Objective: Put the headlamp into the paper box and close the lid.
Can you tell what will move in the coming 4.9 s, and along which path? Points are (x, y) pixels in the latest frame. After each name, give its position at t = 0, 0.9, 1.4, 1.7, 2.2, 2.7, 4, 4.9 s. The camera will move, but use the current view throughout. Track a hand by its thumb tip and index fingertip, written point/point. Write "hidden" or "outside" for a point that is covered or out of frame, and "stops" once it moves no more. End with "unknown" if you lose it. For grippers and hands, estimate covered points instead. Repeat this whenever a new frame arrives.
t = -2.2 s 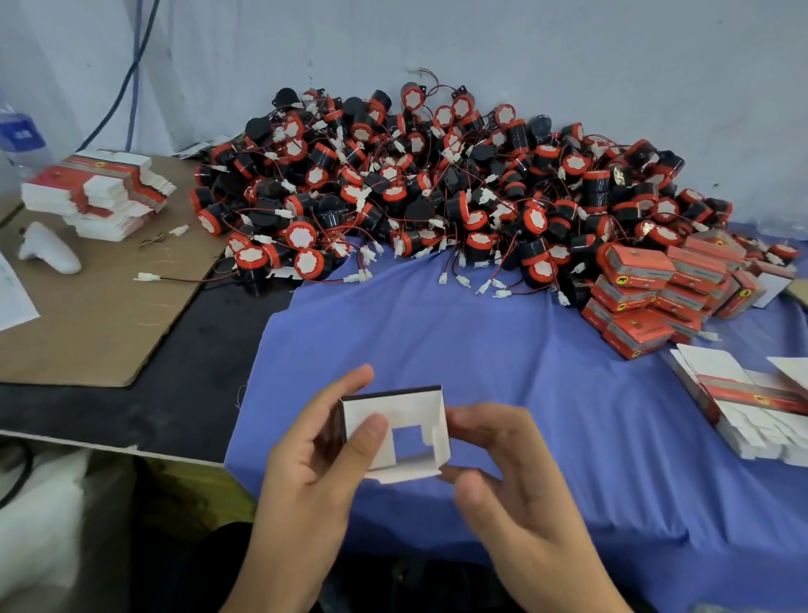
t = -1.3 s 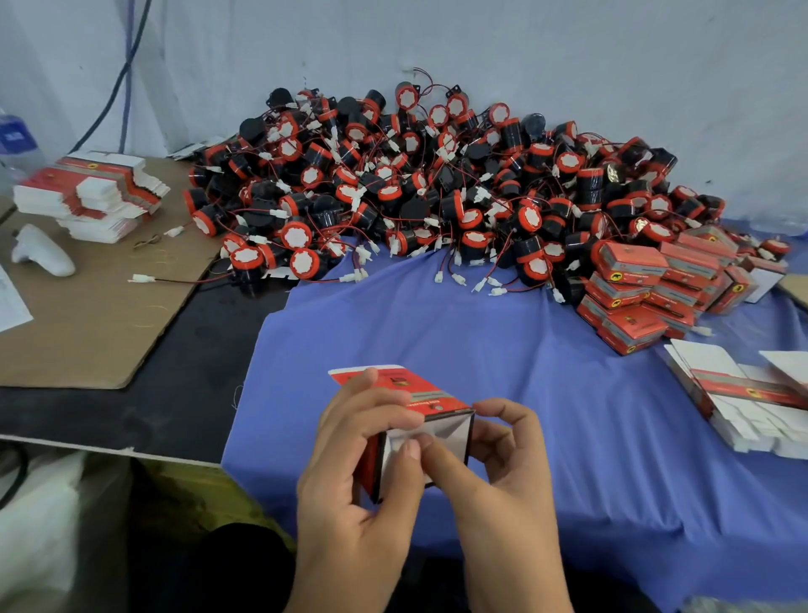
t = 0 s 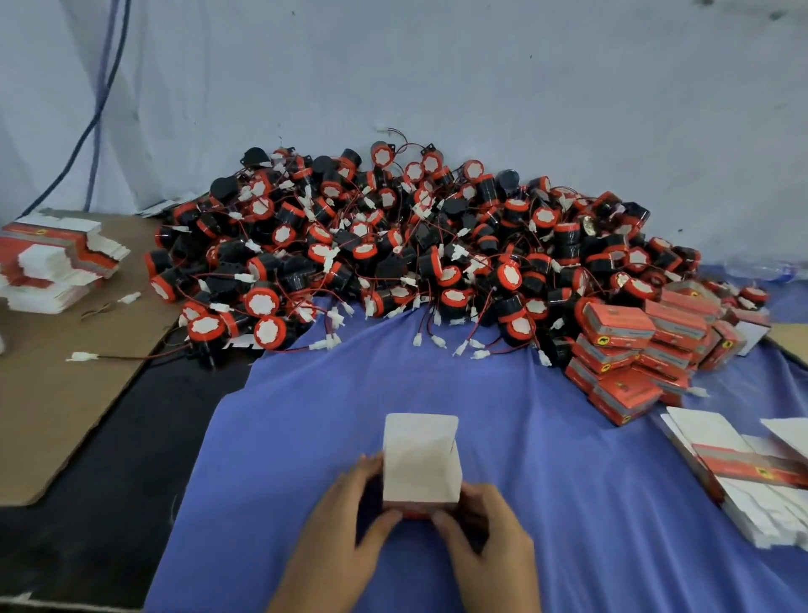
red and white paper box: (420, 478) (416, 477) (414, 477) (414, 477) (414, 477) (425, 469) (411, 467) (409, 461)
red and black headlamp: (454, 302) (445, 291) (442, 288) (432, 322) (407, 434) (423, 490) hidden hidden
left hand: (398, 510)/(389, 451) (438, 314)/(438, 293) (462, 308)/(447, 284) (432, 356)/(446, 295) (405, 458)/(429, 416) (398, 499)/(427, 478) (384, 501)/(372, 452) (397, 512)/(372, 445)
right hand: (438, 525)/(441, 496) (448, 314)/(443, 299) (472, 325)/(474, 293) (477, 303)/(463, 306) (454, 383)/(456, 398) (449, 442)/(472, 469) (373, 482)/(386, 472) (362, 481)/(382, 459)

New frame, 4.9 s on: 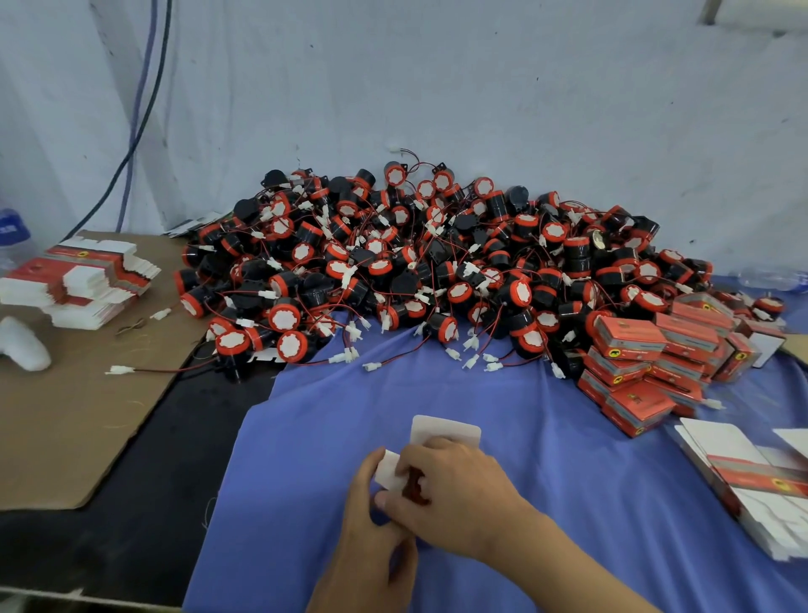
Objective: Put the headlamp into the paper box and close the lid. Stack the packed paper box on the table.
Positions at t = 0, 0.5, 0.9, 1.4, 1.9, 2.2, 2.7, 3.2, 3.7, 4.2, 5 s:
red and white paper box: (427, 470) (432, 473) (434, 475) (476, 475) (455, 479) (453, 490) (427, 497) (428, 500) (429, 492) (421, 488) (648, 386)
left hand: (417, 519)/(391, 454) (405, 528)/(429, 511) (400, 525)/(409, 466) (418, 534)/(426, 485) (417, 536)/(438, 474) (422, 530)/(443, 492) (404, 513)/(414, 466) (412, 508)/(422, 475) (416, 519)/(414, 474) (407, 515)/(415, 465) (642, 421)/(637, 396)
right hand: (384, 487)/(402, 468) (409, 478)/(411, 490) (412, 494)/(405, 495) (537, 464)/(541, 451) (495, 470)/(492, 459) (471, 484)/(482, 440) (436, 518)/(445, 478) (446, 509)/(439, 470) (453, 512)/(434, 471) (463, 546)/(442, 472) (659, 429)/(652, 387)

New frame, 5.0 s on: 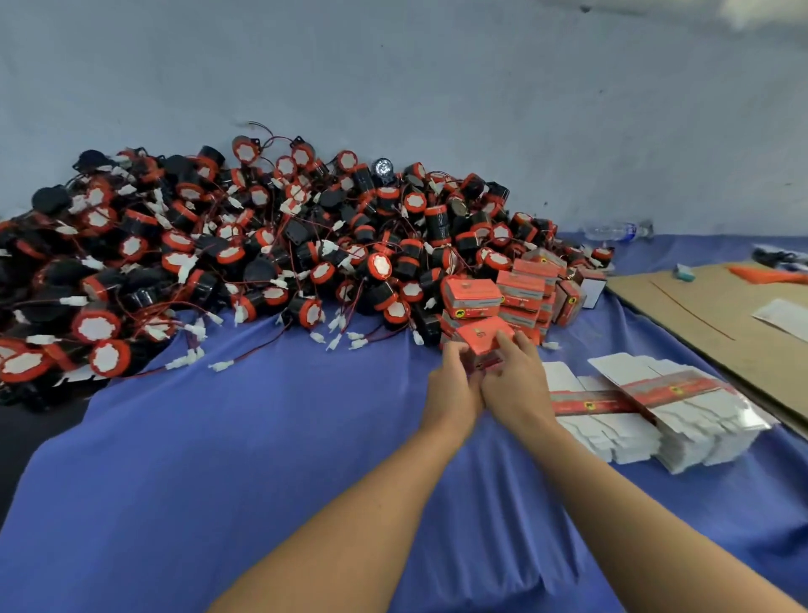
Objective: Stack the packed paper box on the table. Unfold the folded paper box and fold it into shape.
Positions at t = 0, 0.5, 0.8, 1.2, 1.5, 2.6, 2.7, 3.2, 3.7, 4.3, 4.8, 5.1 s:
red and white paper box: (578, 403) (578, 403) (559, 404) (560, 405) (554, 390) (233, 468) (234, 478) (252, 529) (252, 532) (268, 510) (234, 510) (236, 508)
left hand: (476, 373)/(472, 351) (468, 375)/(467, 339) (560, 401)/(540, 394) (558, 418)/(545, 414) (538, 409)/(540, 386) (213, 579)/(207, 458) (217, 601)/(210, 463) outside/(208, 471) (182, 594)/(212, 465) (188, 509)/(214, 432) (180, 525)/(182, 470) (188, 535)/(186, 478)
right hand: (491, 379)/(487, 340) (509, 369)/(515, 308) (577, 407)/(567, 395) (581, 407)/(581, 383) (542, 378)/(553, 378) (242, 403)/(239, 423) (262, 387)/(238, 407) (245, 532)/(233, 492) (258, 568)/(264, 514) (267, 513)/(259, 481) (244, 524)/(271, 462) (235, 521)/(269, 519)

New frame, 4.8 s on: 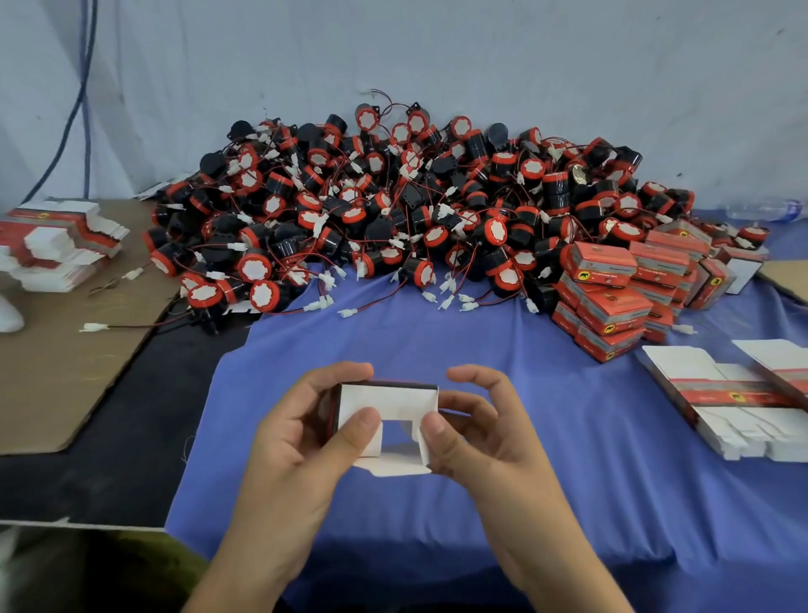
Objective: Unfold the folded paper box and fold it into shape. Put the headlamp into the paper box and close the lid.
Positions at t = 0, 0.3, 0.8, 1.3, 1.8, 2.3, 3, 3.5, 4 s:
red and white paper box: (386, 423) (388, 421) (402, 419) (400, 426) (429, 431) (429, 383) (404, 427) (404, 422) hidden
red and black headlamp: (419, 272) (419, 272) (419, 272) (419, 272) (419, 272) (419, 272) (419, 272) (419, 272) (395, 249)
left hand: (370, 415)/(368, 373) (383, 422)/(378, 377) (396, 439)/(398, 392) (390, 429)/(367, 389) (379, 434)/(385, 408) (431, 458)/(403, 364) (402, 461)/(374, 391) (384, 295)/(388, 271) (402, 267)/(399, 242)
right hand: (428, 421)/(439, 380) (414, 420)/(440, 425) (421, 442)/(452, 416) (405, 450)/(469, 381) (397, 472)/(487, 360) (414, 460)/(365, 344) (410, 459)/(430, 412) (412, 299)/(421, 275) (399, 283)/(404, 244)

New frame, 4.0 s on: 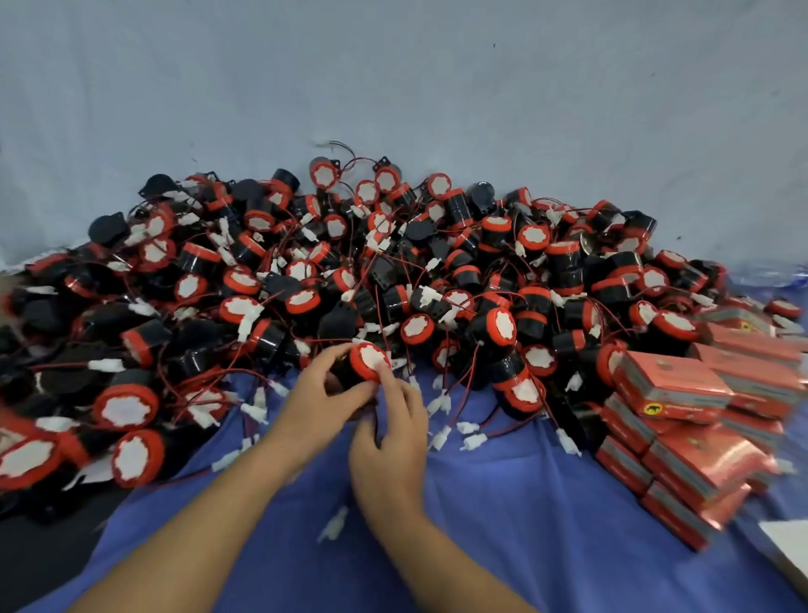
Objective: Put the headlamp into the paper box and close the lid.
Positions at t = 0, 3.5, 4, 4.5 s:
red and black headlamp: (361, 364) hidden hidden outside
right hand: (369, 418)/(374, 357) outside outside outside

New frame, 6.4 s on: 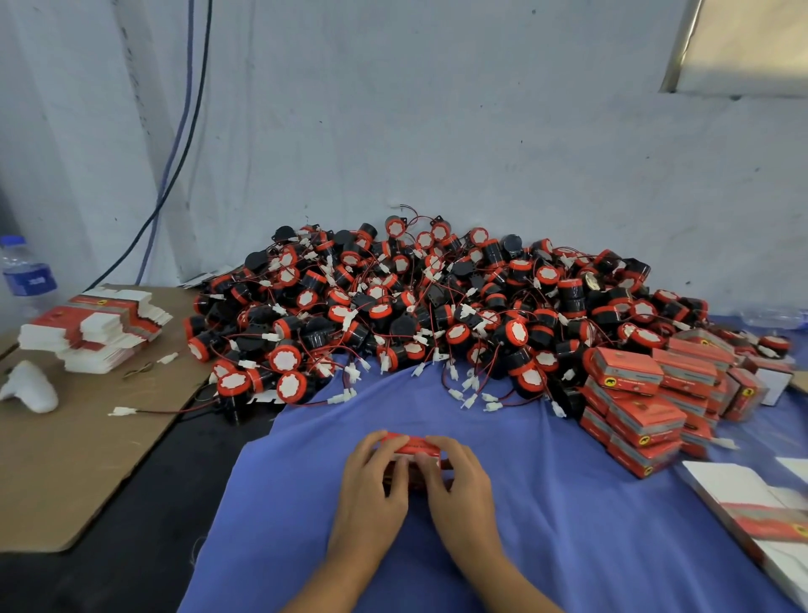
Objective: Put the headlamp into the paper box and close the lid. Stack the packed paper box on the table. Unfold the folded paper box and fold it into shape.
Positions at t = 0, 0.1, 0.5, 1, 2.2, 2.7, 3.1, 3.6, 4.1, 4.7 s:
red and white paper box: (412, 458) (411, 457) (410, 451) (409, 452) (659, 390) stops
red and white paper box: (760, 522) (760, 522) (760, 522) (760, 522) (760, 522) (753, 525) (750, 515) (758, 518) (689, 470) (415, 453)
left hand: (400, 457)/(406, 433) (400, 459)/(408, 439) (403, 481)/(402, 446) (411, 493)/(413, 470) (636, 434)/(649, 385) (738, 545)/(745, 553) (768, 537)/(759, 538) (759, 521)/(762, 519) (668, 480)/(668, 444) (422, 489)/(392, 401)
right hand: (424, 452)/(420, 441) (423, 457)/(420, 440) (412, 485)/(406, 449) (407, 495)/(407, 467) (638, 423)/(675, 376) (764, 526)/(754, 503) (777, 525)/(759, 492) outside/(783, 484) (676, 454)/(695, 473) (459, 397)/(431, 419)

